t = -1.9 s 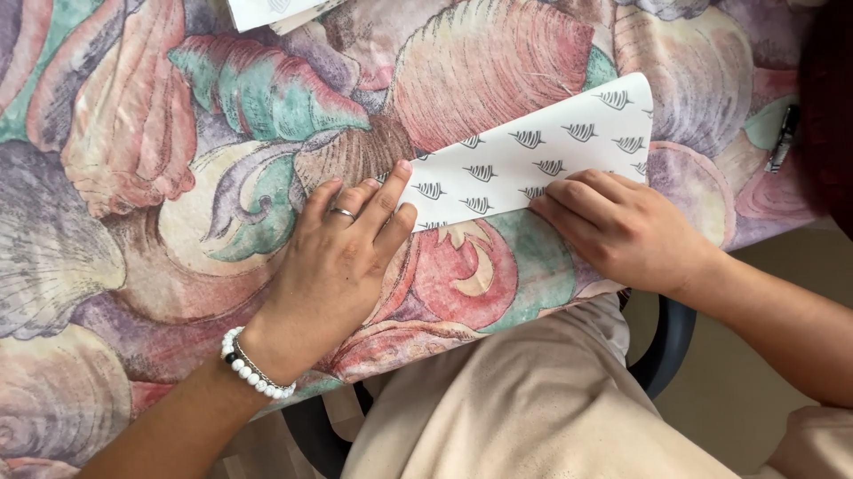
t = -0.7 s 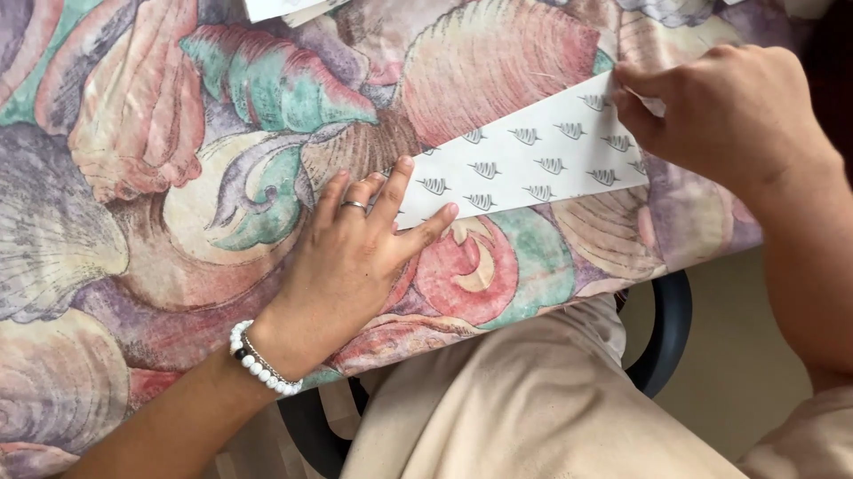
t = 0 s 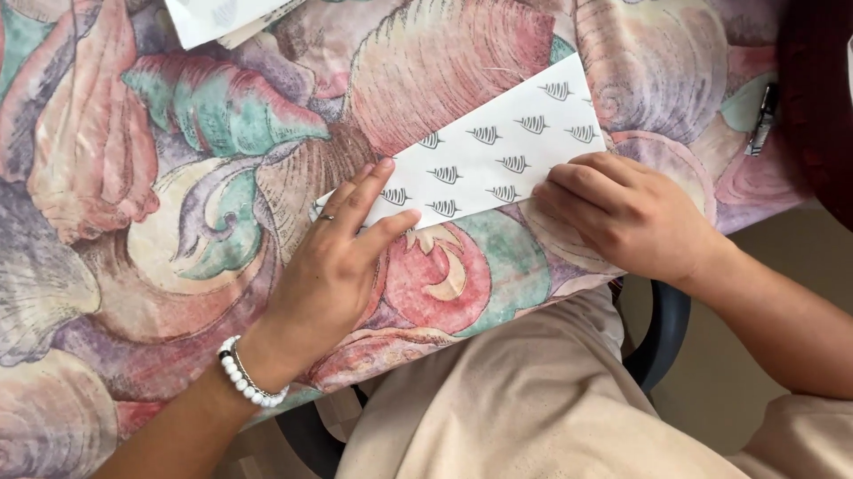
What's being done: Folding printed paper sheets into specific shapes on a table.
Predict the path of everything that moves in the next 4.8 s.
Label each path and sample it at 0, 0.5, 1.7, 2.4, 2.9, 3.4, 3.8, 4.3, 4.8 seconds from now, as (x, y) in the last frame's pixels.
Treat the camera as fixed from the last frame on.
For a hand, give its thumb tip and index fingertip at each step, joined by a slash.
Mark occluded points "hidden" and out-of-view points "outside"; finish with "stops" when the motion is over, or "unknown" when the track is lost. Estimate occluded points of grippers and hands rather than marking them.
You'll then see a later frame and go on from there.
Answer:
folded leaf-print paper sleeve: (486, 149) (486, 145) (486, 160) (497, 145) (483, 118) (478, 142) (491, 142) (479, 123) (473, 162)
left hand: (366, 242)/(414, 212) (366, 251)/(417, 217) (379, 247)/(459, 217) (406, 238)/(448, 183) (414, 247)/(449, 182) (382, 246)/(465, 209) (407, 244)/(455, 206) (378, 246)/(451, 208) (381, 247)/(367, 182)
right hand: (553, 196)/(544, 187) (545, 200)/(544, 191) (511, 215)/(510, 200) (554, 201)/(550, 192) (442, 199)/(426, 131) (541, 165)/(549, 146) (546, 207)/(538, 187) (424, 214)/(402, 148) (593, 87)/(598, 55)

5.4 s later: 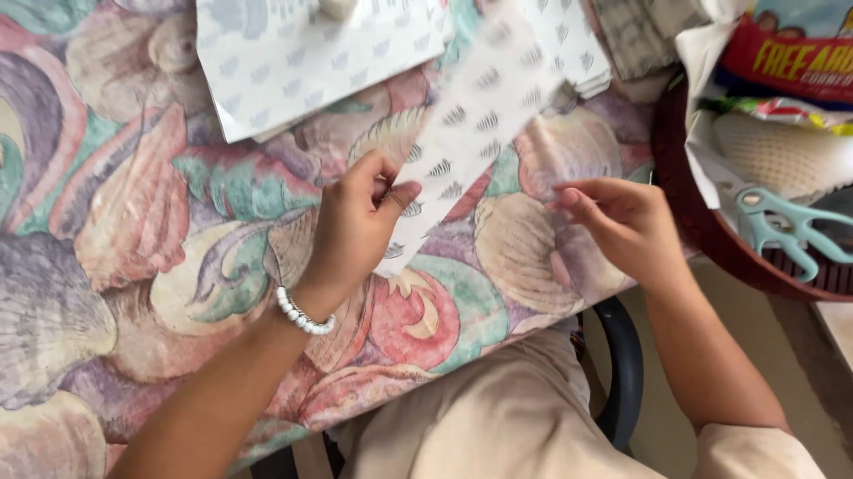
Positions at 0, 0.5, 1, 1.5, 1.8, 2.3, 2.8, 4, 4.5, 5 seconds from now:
folded leaf-print paper sleeve: (464, 126) (501, 3) outside stops
leaf-print paper sheet with logo: (313, 56) (313, 56) (313, 56) (303, 21) (299, 23) (297, 23) (283, 36) (268, 104) (184, 117) (255, 125)
small white jar: (337, 7) (337, 7) (337, 7) (337, 7) (337, 7) (337, 7) (337, 7) (297, 62) outside outside
left hand: (418, 185)/(403, 191) (425, 103)/(398, 86) (113, 65)/(97, 59) (229, 85)/(195, 61) (278, 133)/(275, 104) (258, 108)/(227, 62) (255, 108)/(258, 98) (176, 78)/(183, 71) (42, 117)/(30, 83) (129, 149)/(126, 159)
right hand: (562, 194)/(553, 184) outside (295, 121)/(281, 102) (305, 72)/(294, 39) (306, 50)/(300, 23) (286, 88)/(283, 90) (292, 51)/(283, 4) (270, 59)/(266, 43) outside (379, 104)/(392, 16)

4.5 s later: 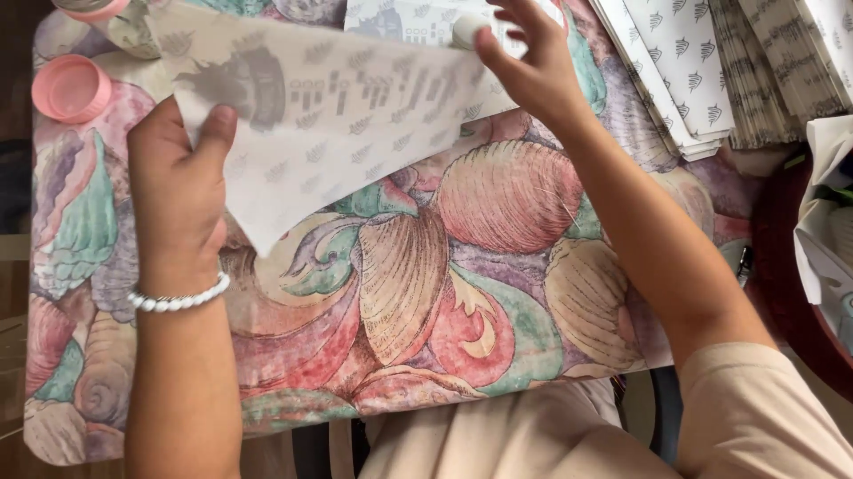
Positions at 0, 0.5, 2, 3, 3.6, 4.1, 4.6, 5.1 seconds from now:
leaf-print paper sheet with logo: (327, 120) (381, 136) (364, 141) (355, 136) (368, 123) (354, 131) (374, 142) (459, 287)
left hand: (231, 108)/(230, 80) (283, 141)/(280, 150) (272, 159)/(267, 138) (257, 160)/(261, 143) (271, 155)/(246, 135) (271, 161)/(280, 153) (287, 176)/(295, 170) (375, 229)/(380, 198)
right hand: (480, 31)/outside (494, 136)/(523, 60) (479, 150)/(516, 77) (469, 160)/(492, 95) (479, 173)/(506, 87) (414, 74)/(413, 69) (427, 82)/(424, 93) (454, 209)/(457, 213)

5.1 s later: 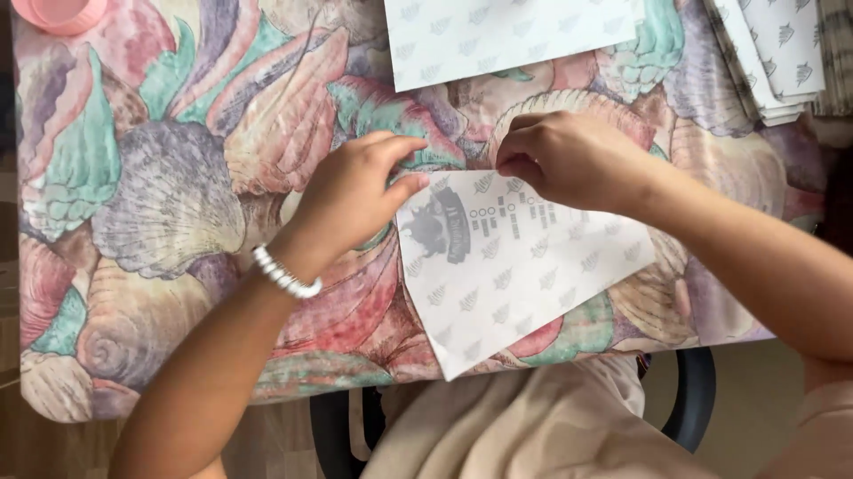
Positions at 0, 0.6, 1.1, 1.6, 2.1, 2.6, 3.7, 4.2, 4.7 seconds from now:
leaf-print paper sheet with logo: (507, 253) (506, 249) (506, 254) (508, 255) (506, 257) (501, 260) (531, 254) (527, 261) (518, 260)
left hand: (418, 183)/(423, 149) (411, 176)/(415, 178) (419, 171)/(415, 176) (426, 176)/(428, 179) (422, 176)/(420, 186) (420, 197)/(422, 185) (437, 208)/(467, 173) (442, 215)/(485, 172) (451, 205)/(490, 173)
right hand: (508, 165)/(509, 170) (504, 167)/(515, 167) (510, 173)/(517, 174) (513, 180)/(507, 182) (505, 181)/(490, 179) (514, 191)/(462, 176) (610, 166)/(549, 165) (585, 185)/(520, 169) (584, 185)/(519, 170)

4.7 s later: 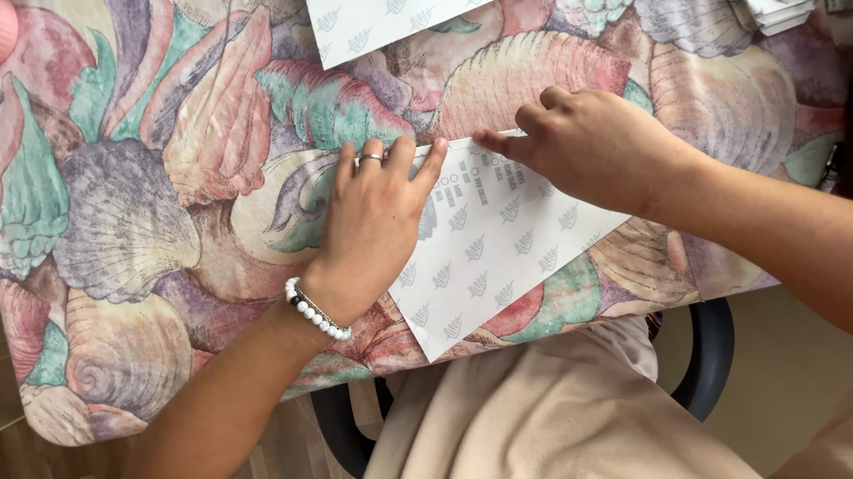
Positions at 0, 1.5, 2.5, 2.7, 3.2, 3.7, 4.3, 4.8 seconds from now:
leaf-print paper sheet with logo: (486, 233) (487, 235) (508, 217) (494, 235) (496, 219) (484, 242) (509, 220) (511, 220)
left hand: (403, 183)/(441, 142) (400, 178)/(453, 133) (420, 193)/(457, 143) (425, 189)/(453, 145) (412, 188)/(446, 153) (414, 182)/(431, 145) (423, 159)/(443, 118) (519, 153)/(508, 131)
right hand: (551, 139)/(477, 132) (514, 160)/(497, 124) (619, 131)/(610, 121) (489, 172)/(482, 154) (613, 151)/(614, 140) (473, 186)/(462, 149) (698, 154)/(666, 120) (691, 198)/(713, 149)

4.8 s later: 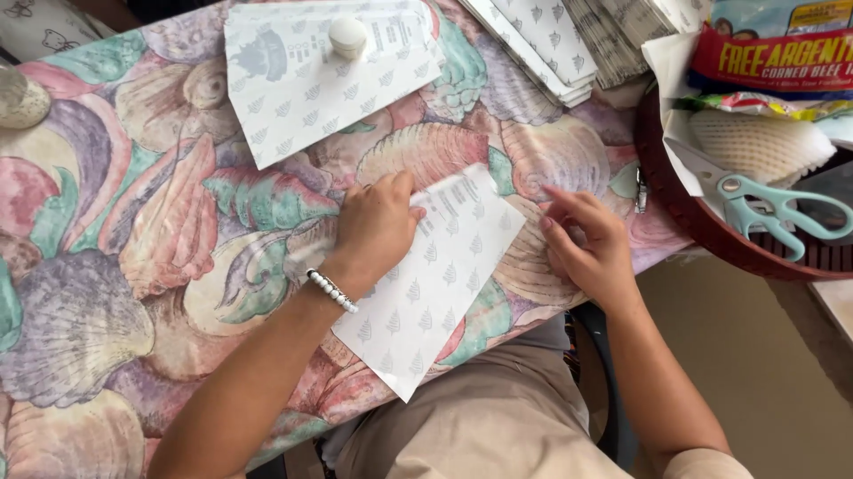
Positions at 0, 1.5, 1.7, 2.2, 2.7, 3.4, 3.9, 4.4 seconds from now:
leaf-print paper sheet with logo: (426, 266) (437, 215) (435, 215) (446, 208) (460, 207) (466, 209) stops
left hand: (421, 214)/(409, 199) (352, 244)/(333, 195) (336, 226)/(342, 213) (342, 238)/(353, 224) (363, 284)/(370, 271) (365, 288)/(368, 281) (368, 288)/(368, 284) (359, 287)/(374, 258)
right hand: (542, 223)/(543, 187) (417, 176)/(421, 175) (398, 167)/(378, 155) (438, 291)/(422, 275) (427, 289)/(419, 276) (426, 287)/(419, 278) (403, 269)/(407, 268) (427, 264)/(430, 266)

